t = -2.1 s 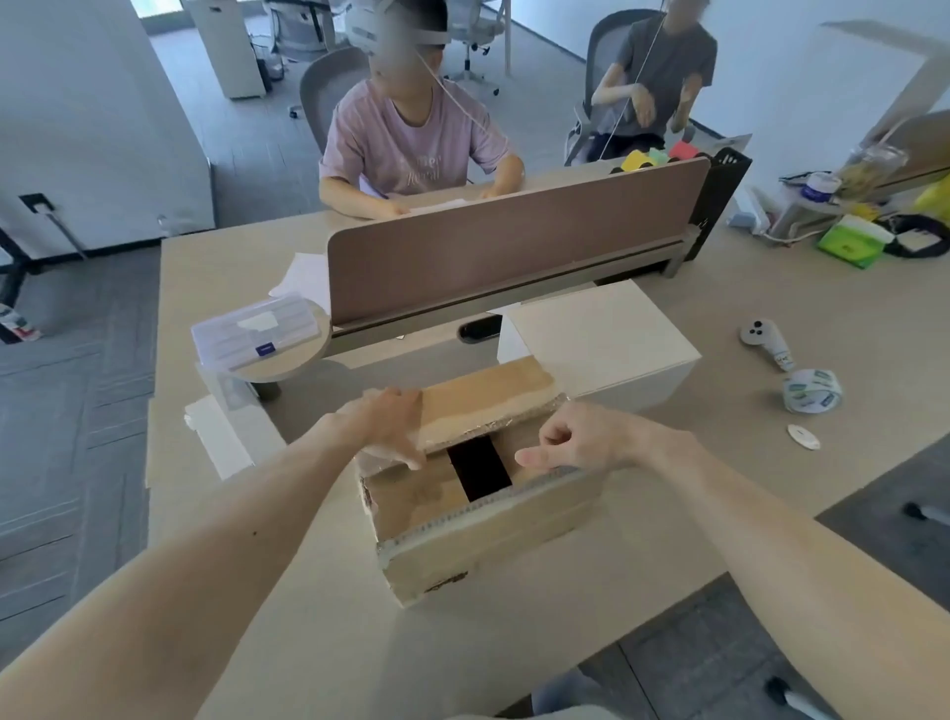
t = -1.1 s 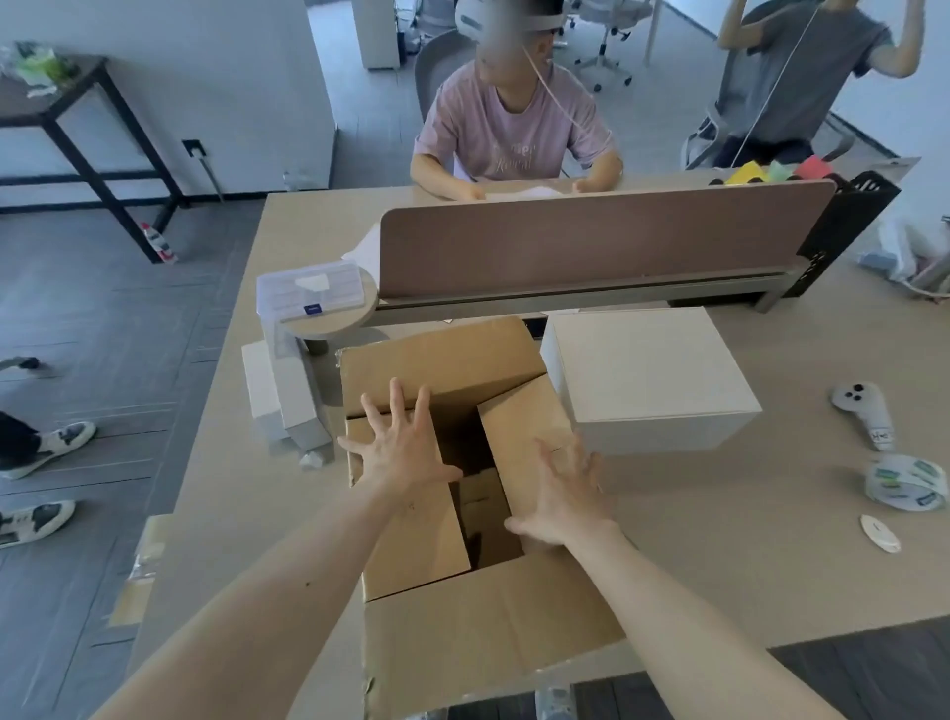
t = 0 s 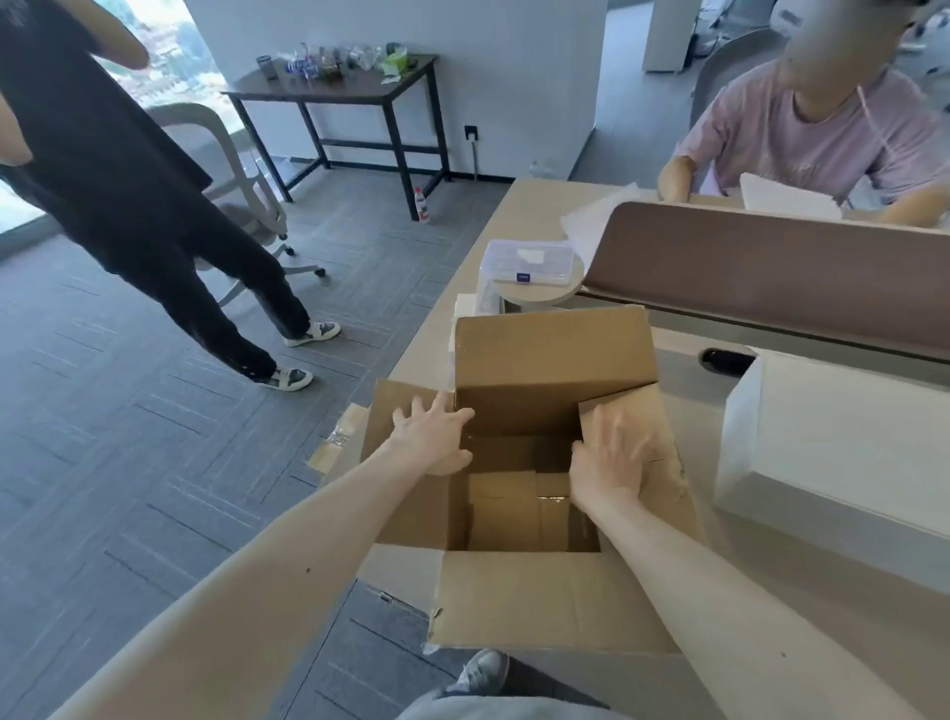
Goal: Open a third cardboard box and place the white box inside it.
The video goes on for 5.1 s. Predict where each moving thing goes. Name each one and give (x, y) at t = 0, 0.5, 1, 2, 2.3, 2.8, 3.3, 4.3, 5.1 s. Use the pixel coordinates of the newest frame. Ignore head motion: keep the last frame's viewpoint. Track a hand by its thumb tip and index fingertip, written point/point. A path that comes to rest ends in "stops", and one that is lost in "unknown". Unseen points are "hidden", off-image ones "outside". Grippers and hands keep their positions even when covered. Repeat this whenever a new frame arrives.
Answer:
brown cardboard box: (527, 490) (570, 491) (528, 486) (546, 482) (560, 452) stops
white box: (846, 468) (846, 468) (846, 468) (846, 468) (846, 468) (871, 457) (857, 458) (928, 457) outside
left hand: (462, 453)/(471, 408) (472, 455)/(506, 403) (429, 460)/(442, 408) (480, 418)/(484, 395) (539, 391)/(523, 386) (800, 418)/(742, 387) (762, 378)/(737, 401) (907, 388)/(846, 393) (932, 292)/(853, 282)
right hand: (583, 466)/(577, 457) (645, 431)/(639, 393) (680, 426)/(681, 391) (661, 471)/(691, 454) (706, 447)/(726, 452) outside outside outside outside

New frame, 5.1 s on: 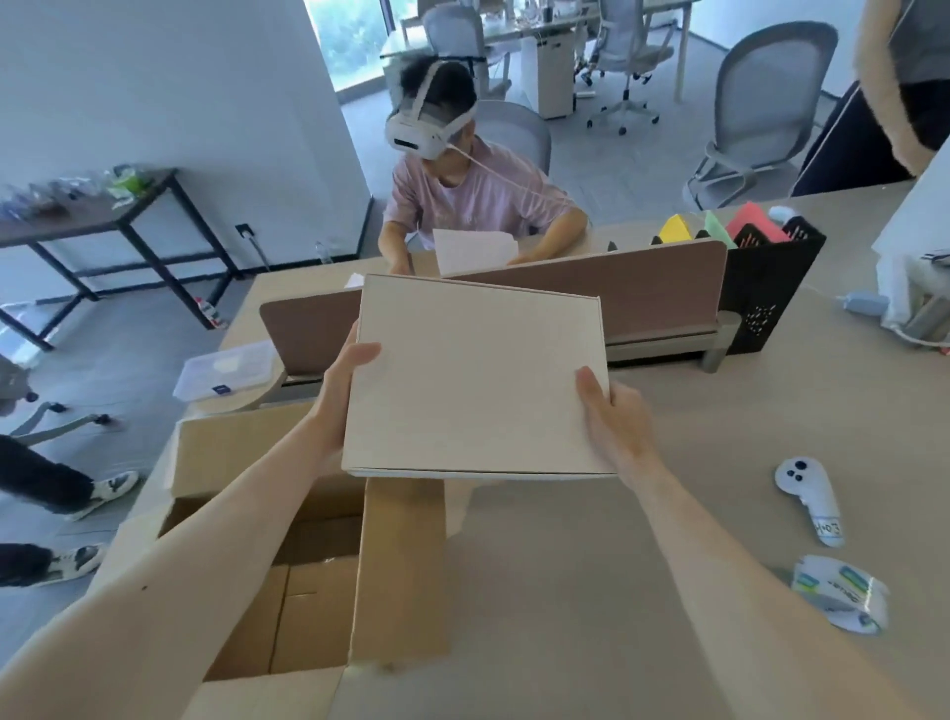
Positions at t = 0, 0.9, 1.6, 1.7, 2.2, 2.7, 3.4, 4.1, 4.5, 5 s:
brown cardboard box: (282, 564) (282, 564) (282, 564) (282, 564) (282, 564) (282, 564) (245, 600) (266, 591) (268, 571) (280, 566)
white box: (478, 379) (143, 533) (204, 563) (205, 565) (230, 580) (250, 582) stops
left hand: (382, 352)/(388, 342) (19, 510)/(45, 487) (91, 531)/(114, 501) (93, 536)/(117, 503) (134, 581)/(154, 552) (134, 568)/(135, 549) (103, 512)/(119, 516) (167, 577)/(173, 525) (184, 535)/(189, 493) (167, 458)/(222, 484)
right hand: (582, 368)/(583, 412) (249, 494)/(275, 537) (286, 534)/(302, 582) (289, 533)/(302, 584) (323, 559)/(320, 594) (359, 555)/(352, 561) (394, 545)/(414, 577) (353, 705)/(313, 632) (301, 629)/(334, 594) (329, 601)/(384, 557)

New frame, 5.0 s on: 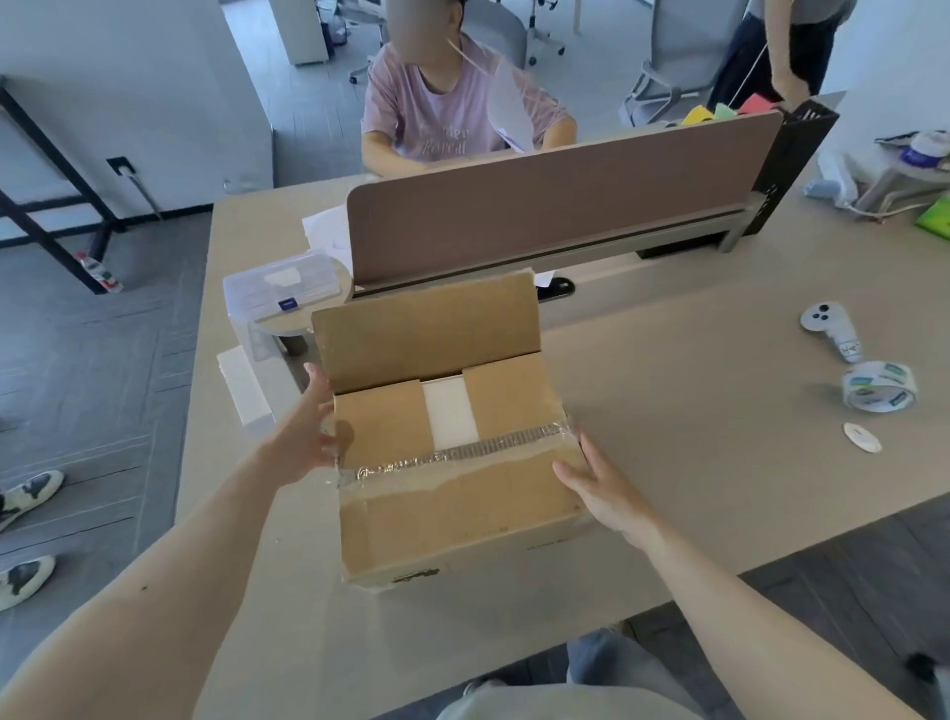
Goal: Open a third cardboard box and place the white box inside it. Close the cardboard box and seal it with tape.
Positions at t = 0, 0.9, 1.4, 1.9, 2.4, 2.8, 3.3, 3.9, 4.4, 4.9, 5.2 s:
brown cardboard box: (453, 453) (674, 413) (717, 396) (708, 392) (707, 394) stops
roll of clear packing tape: (879, 387) (879, 387) (879, 387) (875, 395) (887, 401) (900, 396) (866, 341) (704, 381) (693, 387) (683, 391) (682, 391)
left hand: (317, 356)/(358, 388) (593, 393)/(572, 369) (769, 364)/(705, 362) (776, 357)/(733, 362) (777, 359)/(745, 362) (779, 359)/(744, 364) (816, 303)/(776, 320) (621, 380)/(632, 399) (598, 409)/(597, 417) (596, 416)/(599, 428) (598, 457)/(595, 464)
right hand: (550, 456)/(567, 418) (767, 392)/(759, 382) (834, 378)/(818, 375) (850, 368)/(860, 370) (857, 381)/(872, 379) (889, 377)/(906, 372) (855, 315)/(843, 317) (685, 373)/(665, 354) (652, 387)/(667, 367) stops

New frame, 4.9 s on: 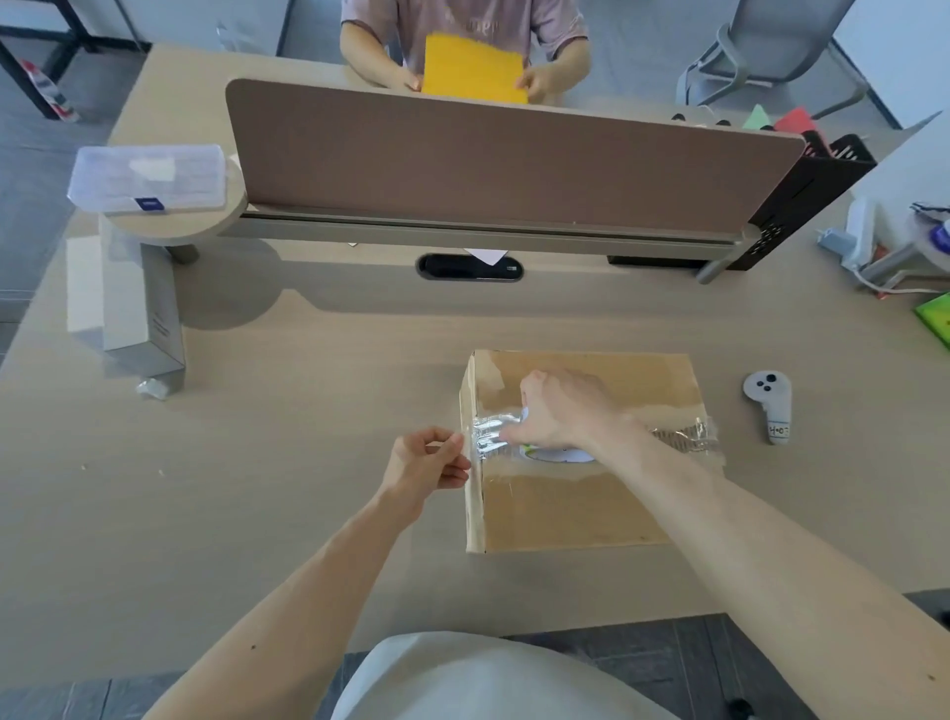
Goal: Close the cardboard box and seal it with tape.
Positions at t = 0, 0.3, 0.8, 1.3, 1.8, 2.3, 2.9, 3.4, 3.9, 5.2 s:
brown cardboard box: (586, 450) (586, 450) (591, 448) (592, 455) (605, 458) (607, 459) (611, 458) (611, 459) (614, 456) (632, 456)
roll of clear packing tape: (557, 438) (554, 438) (558, 432) (631, 440) (637, 438) (688, 442) (706, 443) (710, 445) (749, 445) (774, 467)
left hand: (460, 435)/(458, 449) (457, 475)/(450, 482) (487, 395)/(482, 372) (486, 398)/(486, 376) (583, 469)/(529, 390) (593, 462)/(541, 389) (613, 463)/(560, 390) (658, 466)/(588, 388) (691, 470)/(627, 392) (691, 469)/(661, 400)
right hand: (511, 430)/(537, 412) (510, 423)/(537, 410) (538, 419)/(578, 425) (604, 426)/(647, 426) (635, 428)/(653, 441) (650, 423)/(708, 433) (676, 423)/(723, 429) (695, 433)/(738, 439) (731, 432)/(766, 441) (721, 449)/(777, 436)

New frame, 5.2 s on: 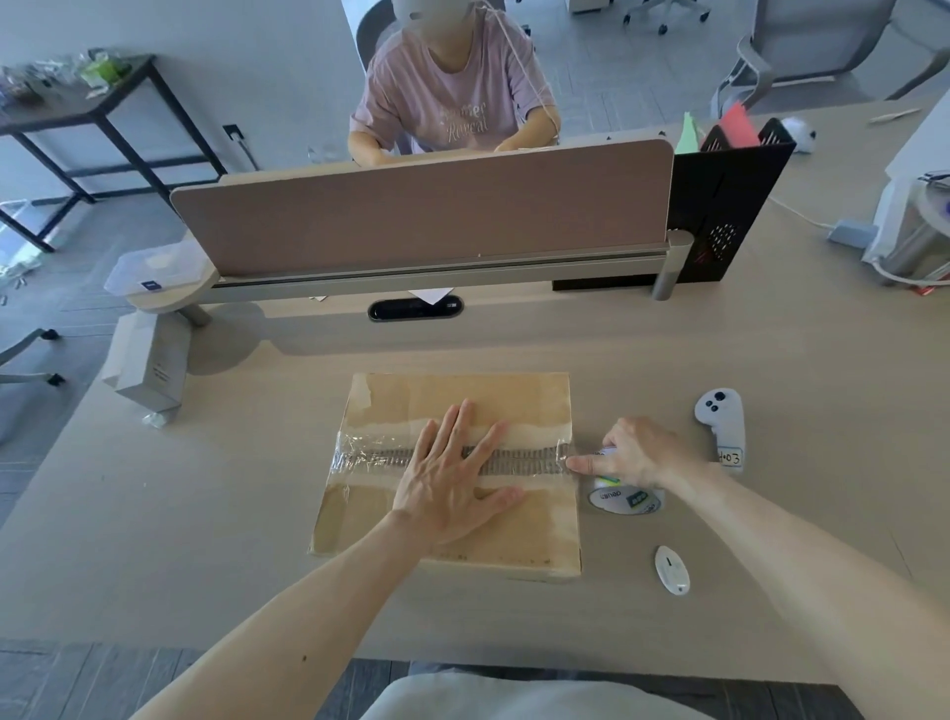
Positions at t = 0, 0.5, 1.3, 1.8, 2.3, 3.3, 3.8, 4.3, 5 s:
brown cardboard box: (453, 469) (454, 466) (454, 491) stops
roll of clear packing tape: (626, 487) (616, 491) (611, 481) (596, 474) (596, 474) (594, 473) (605, 470) (628, 464) (638, 461)
small white oval cutter: (672, 570) (672, 570) (671, 568) (669, 514) (670, 509) (675, 497) (611, 502) (607, 483) (587, 451)
left hand: (520, 485)/(502, 415) (544, 481)/(525, 413) (604, 486)/(557, 451) (619, 415)/(566, 438) (637, 459)/(591, 463) (620, 461)/(588, 460) (608, 463)/(589, 449) (604, 466)/(605, 455) (593, 447)/(611, 450)
right hand: (564, 466)/(635, 452) (571, 449)/(628, 466) (664, 566)/(678, 563) (659, 516)/(664, 495) (658, 504)/(651, 500) (655, 490)/(653, 494) (601, 500)/(600, 493) (613, 486)/(599, 481) (586, 446)/(595, 459)

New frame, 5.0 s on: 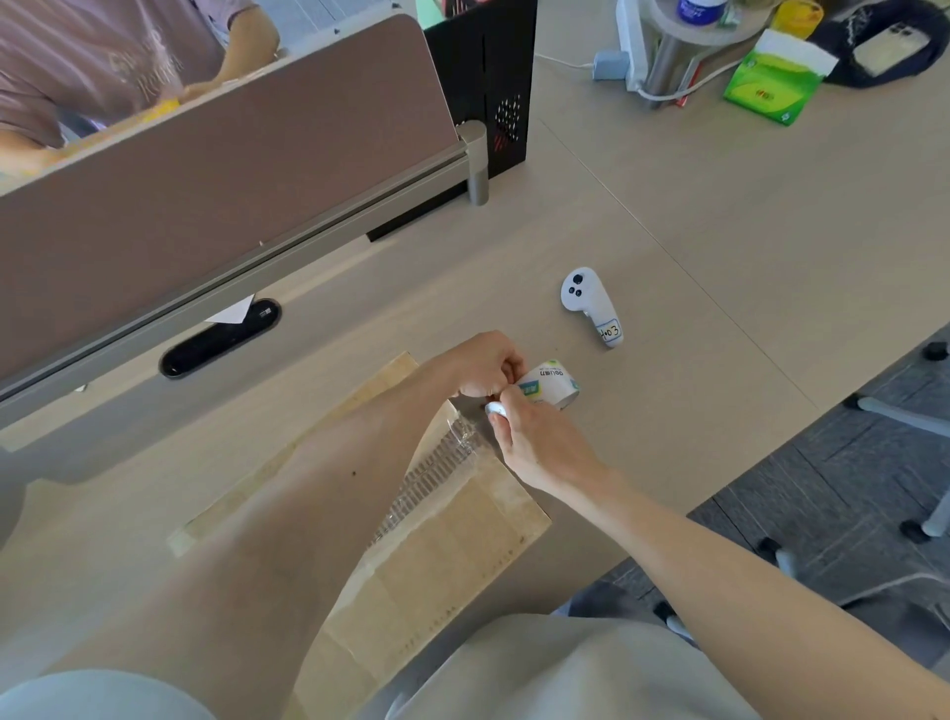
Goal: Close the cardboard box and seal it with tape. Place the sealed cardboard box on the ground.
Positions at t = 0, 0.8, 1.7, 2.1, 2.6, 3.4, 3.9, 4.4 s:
brown cardboard box: (393, 527) (393, 527) (393, 527) (393, 527) (393, 527) (374, 532) stops
roll of clear packing tape: (545, 389) (545, 387) (589, 389) (591, 385) (588, 384) (593, 391) stops
small white oval cutter: (497, 410) (563, 452) (573, 441) (573, 441) (573, 441) (573, 441) (573, 441) hidden
left hand: (497, 395)/(516, 391) (523, 405)/(526, 393) (542, 399)/(544, 381) (535, 393)/(539, 370) (506, 371)/(504, 348) (301, 573)/(239, 549) (256, 609)/(243, 634) (253, 607)/(252, 632)
right hand: (494, 407)/(508, 413) (563, 452)/(560, 452) (602, 401)/(603, 386) (594, 400)/(587, 368) (592, 406)/(583, 358) (339, 573)/(313, 535) (384, 519)/(388, 441) (398, 479)/(439, 385)

